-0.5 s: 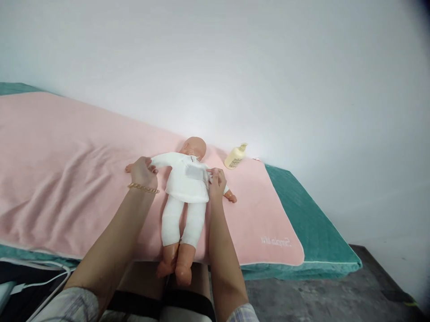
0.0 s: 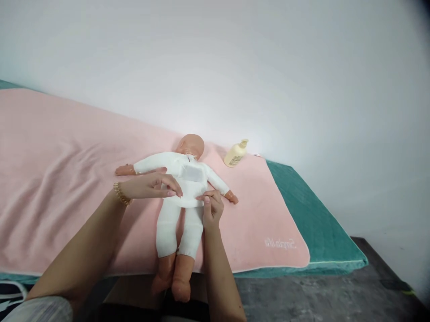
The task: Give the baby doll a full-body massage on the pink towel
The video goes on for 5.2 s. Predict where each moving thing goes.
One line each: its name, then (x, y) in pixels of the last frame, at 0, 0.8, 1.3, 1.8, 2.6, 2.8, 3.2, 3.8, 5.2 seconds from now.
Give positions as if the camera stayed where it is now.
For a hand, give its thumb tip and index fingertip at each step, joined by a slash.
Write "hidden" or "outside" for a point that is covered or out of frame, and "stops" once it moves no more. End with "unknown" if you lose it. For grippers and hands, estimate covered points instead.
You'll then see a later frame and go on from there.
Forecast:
left hand: (174, 198)/(179, 198) (179, 197)/(183, 197) (181, 192)/(184, 192) (179, 185)/(182, 188) (181, 185)/(183, 186) (184, 177)/(185, 179) (189, 163)/(190, 171) (181, 160)/(186, 166) (180, 161)/(186, 162)
right hand: (208, 197)/(196, 199) (202, 190)/(192, 198) (201, 188)/(191, 193) (202, 189)/(192, 192) (204, 186)/(193, 189) (206, 178)/(197, 180) (199, 167)/(191, 172) (200, 169)/(191, 169) (196, 170)/(190, 164)

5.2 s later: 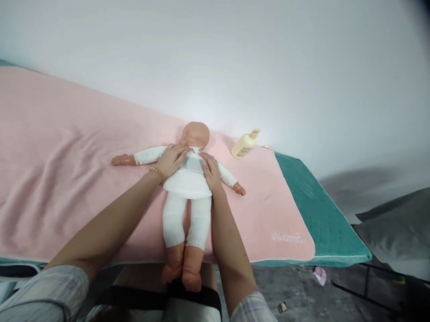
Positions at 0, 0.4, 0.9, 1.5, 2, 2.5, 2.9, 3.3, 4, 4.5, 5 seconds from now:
left hand: (187, 152)/(193, 152) (188, 154)/(193, 156) (183, 151)/(189, 162) (181, 190)/(186, 197) (181, 187)/(186, 195) (183, 186)/(188, 189) (180, 186)/(189, 185) (185, 188)/(191, 183) (185, 187)/(191, 179) (191, 152)/(196, 155) (193, 157)/(197, 161)
right hand: (204, 161)/(198, 155) (203, 159)/(195, 157) (219, 179)/(207, 176) (209, 191)/(196, 193) (206, 188)/(195, 192) (209, 184)/(196, 189) (214, 187)/(200, 187) (210, 183)/(198, 184) (208, 182)/(199, 181) (209, 156)/(201, 159) (204, 156)/(196, 161)

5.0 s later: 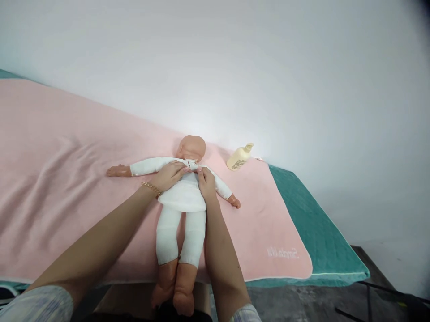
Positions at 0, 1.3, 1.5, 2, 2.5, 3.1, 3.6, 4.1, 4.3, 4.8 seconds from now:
left hand: (189, 168)/(193, 173) (187, 169)/(189, 169) (186, 166)/(190, 167) (178, 167)/(186, 172) (179, 206)/(183, 210) (182, 205)/(184, 208) (182, 203)/(186, 204) (182, 201)/(186, 198) (183, 200)/(186, 199) (182, 199)/(187, 194)
right hand: (200, 167)/(192, 173) (197, 168)/(191, 169) (200, 168)/(193, 167) (216, 182)/(207, 181) (203, 209)/(191, 206) (202, 207)/(188, 204) (200, 200)/(188, 200) (199, 202)/(189, 198) (199, 200)/(189, 198) (197, 203)/(188, 196)

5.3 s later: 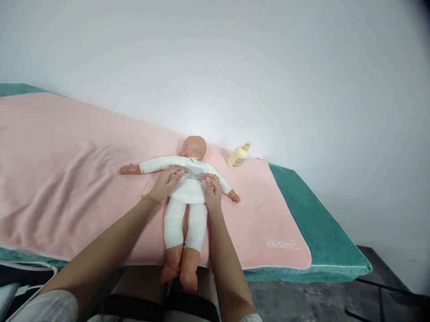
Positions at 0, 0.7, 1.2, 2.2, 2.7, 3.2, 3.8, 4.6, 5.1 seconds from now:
left hand: (184, 173)/(189, 175) (191, 161)/(194, 169) (191, 164)/(192, 166) (192, 165)/(192, 166) (185, 158)/(189, 161) (162, 153)/(168, 161) (168, 178)/(173, 185) (186, 196)/(187, 200) (185, 196)/(189, 196)
right hand: (208, 177)/(198, 177) (198, 163)/(193, 171) (199, 164)/(192, 167) (197, 165)/(192, 166) (207, 165)/(199, 164) (224, 171)/(213, 176) (215, 186)/(202, 191) (197, 192)/(190, 199) (200, 190)/(192, 196)

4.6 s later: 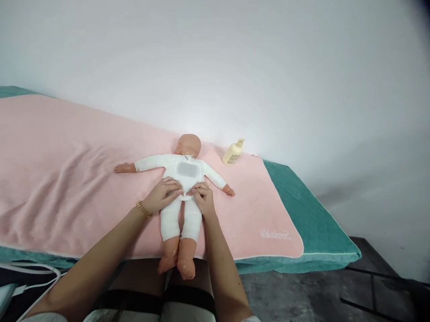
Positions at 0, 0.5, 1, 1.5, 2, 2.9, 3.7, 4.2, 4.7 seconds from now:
left hand: (182, 191)/(183, 196) (181, 191)/(184, 192) (180, 190)/(184, 185) (182, 188)/(184, 184) (182, 185)/(184, 180) (183, 159)/(185, 167) stops
right hand: (192, 188)/(186, 195) (195, 185)/(188, 191) (196, 185)/(189, 189) (196, 182)/(188, 187) (199, 179)/(189, 182) (196, 158)/(189, 167) (193, 162)/(187, 166) stops

